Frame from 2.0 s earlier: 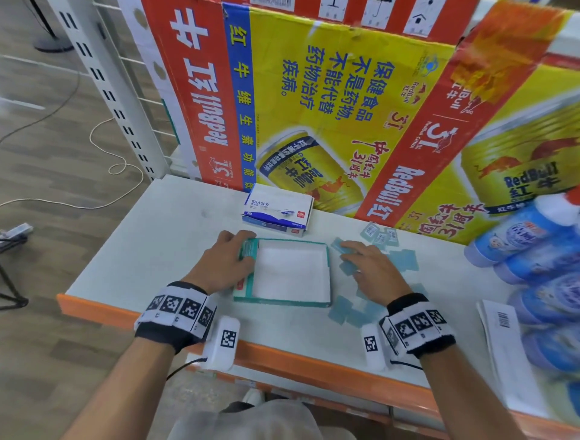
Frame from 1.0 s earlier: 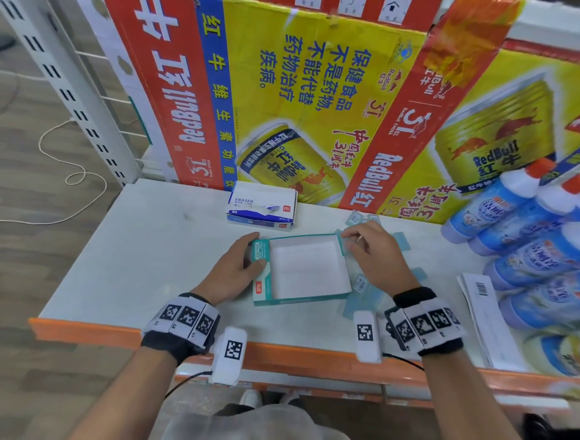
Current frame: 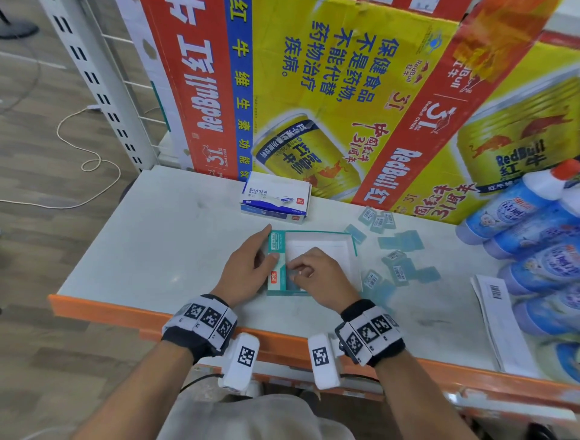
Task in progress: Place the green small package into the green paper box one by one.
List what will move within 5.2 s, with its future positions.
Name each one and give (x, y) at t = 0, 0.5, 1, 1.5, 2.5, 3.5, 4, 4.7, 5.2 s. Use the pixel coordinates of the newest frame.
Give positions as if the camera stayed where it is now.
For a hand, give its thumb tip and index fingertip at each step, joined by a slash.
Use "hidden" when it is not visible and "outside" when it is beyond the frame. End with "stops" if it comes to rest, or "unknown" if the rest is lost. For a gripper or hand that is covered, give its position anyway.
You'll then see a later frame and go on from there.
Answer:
small green package: (355, 234) (355, 234) (354, 232) (334, 226) (291, 258) stops
small green package: (372, 279) (372, 279) (372, 279) (372, 279) (372, 279) (373, 278) (373, 277) (354, 247) (311, 266)
right hand: (293, 273)/(286, 264) (320, 247)/(314, 243) (356, 239)/(345, 223) (336, 226)/(331, 217) (293, 254)/(290, 247) (325, 249)/(315, 241) (366, 283)/(370, 261) (354, 250)/(354, 239) (316, 272)/(308, 258)

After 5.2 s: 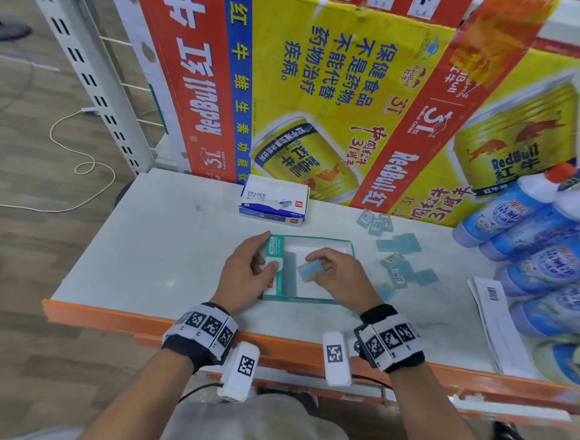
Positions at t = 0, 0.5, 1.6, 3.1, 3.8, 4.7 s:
small green package: (311, 269) (306, 282) stops
small green package: (365, 307) (365, 307) (365, 307) (310, 259) (305, 265) (305, 265)
left hand: (274, 262)/(268, 232) (274, 262)/(267, 233) (272, 260)/(266, 237) (273, 272)/(270, 234) (272, 270)/(273, 237) (274, 268)/(266, 254)
right hand: (316, 275)/(308, 261) (309, 276)/(303, 268) (349, 255)/(345, 251) (314, 251)/(312, 248) (329, 252)/(321, 247) (364, 295)/(373, 283)

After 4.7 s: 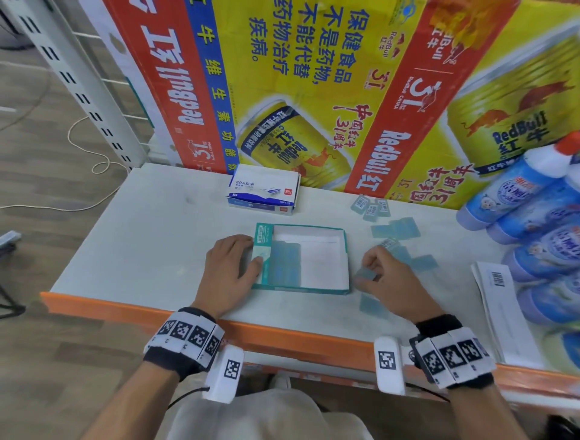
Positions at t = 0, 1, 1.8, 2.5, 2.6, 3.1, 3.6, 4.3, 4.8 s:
small green package: (365, 276) (306, 275) stops
small green package: (372, 306) (372, 306) (372, 306) (377, 287) (377, 265) (312, 247) (305, 254) stops
left hand: (258, 257)/(255, 244) (258, 257)/(255, 245) (261, 254)/(256, 242) (260, 254)/(259, 231) stops
right hand: (354, 283)/(363, 270) (316, 267)/(306, 267) (339, 251)/(334, 250) (370, 291)/(372, 282) (372, 269)/(369, 260) (315, 238)/(312, 234) (313, 247)/(306, 241) (356, 233)/(347, 227) (380, 251)/(384, 238)

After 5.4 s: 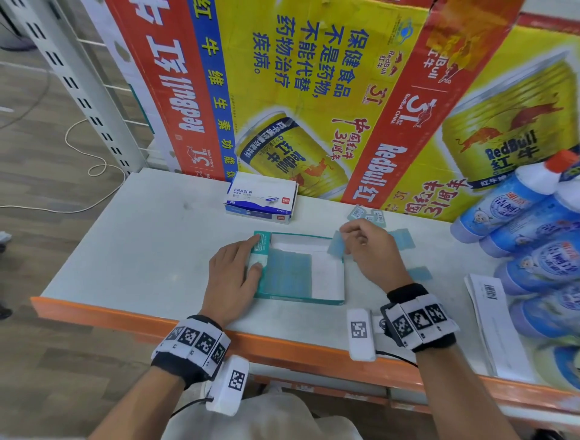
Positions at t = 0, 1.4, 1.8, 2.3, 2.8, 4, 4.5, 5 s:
small green package: (337, 245) (316, 298) (314, 290) stops
small green package: (377, 241) (377, 241) (377, 241) (377, 241) (375, 243) (315, 267) stops
right hand: (349, 234)/(342, 232) (316, 293)/(316, 289) (312, 292)/(306, 275) (330, 259)/(325, 256) (374, 249)/(368, 239) (316, 256)/(312, 254) (329, 248)/(320, 244) (395, 249)/(387, 233)

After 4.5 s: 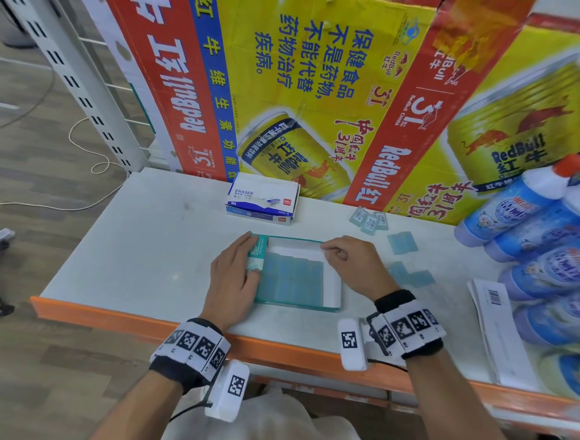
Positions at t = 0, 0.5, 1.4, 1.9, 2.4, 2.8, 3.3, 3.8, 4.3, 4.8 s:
small green package: (397, 243) (393, 243) (325, 251) (274, 278) (274, 285) stops
small green package: (369, 225) (369, 225) (369, 225) (369, 225) (369, 225) (369, 225) (369, 221) (361, 237) (347, 226) (280, 258)
right hand: (330, 251)/(321, 247) (397, 252)/(389, 236) (328, 245)/(322, 237) (276, 273)/(278, 267) (271, 284)/(267, 274) (278, 282)/(269, 268) (366, 226)/(360, 211) (360, 241)/(357, 226) (366, 218)/(349, 213) (286, 249)/(287, 244)

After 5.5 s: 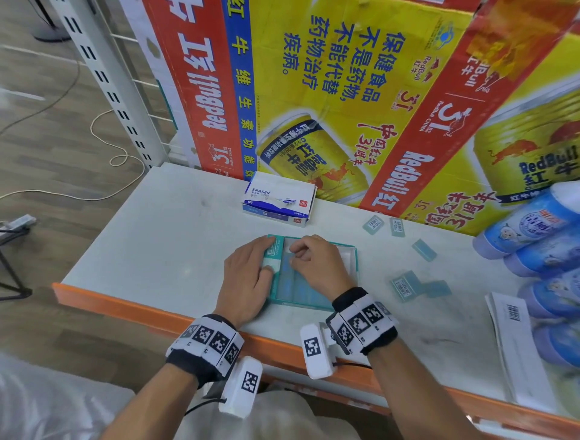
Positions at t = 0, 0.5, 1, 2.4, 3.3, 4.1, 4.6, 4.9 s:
small green package: (373, 224) (371, 231) (369, 236) (305, 278) (301, 285) (300, 290) stops
small green package: (424, 249) (424, 249) (424, 249) (424, 249) (424, 249) (418, 248) (399, 238) (332, 249)
right hand: (292, 259)/(289, 251) (339, 228)/(331, 227) (370, 242)/(363, 236) (306, 275)/(302, 265) (299, 285)/(301, 273) (422, 255)/(416, 239) (403, 241)/(394, 233) (336, 241)/(335, 233)

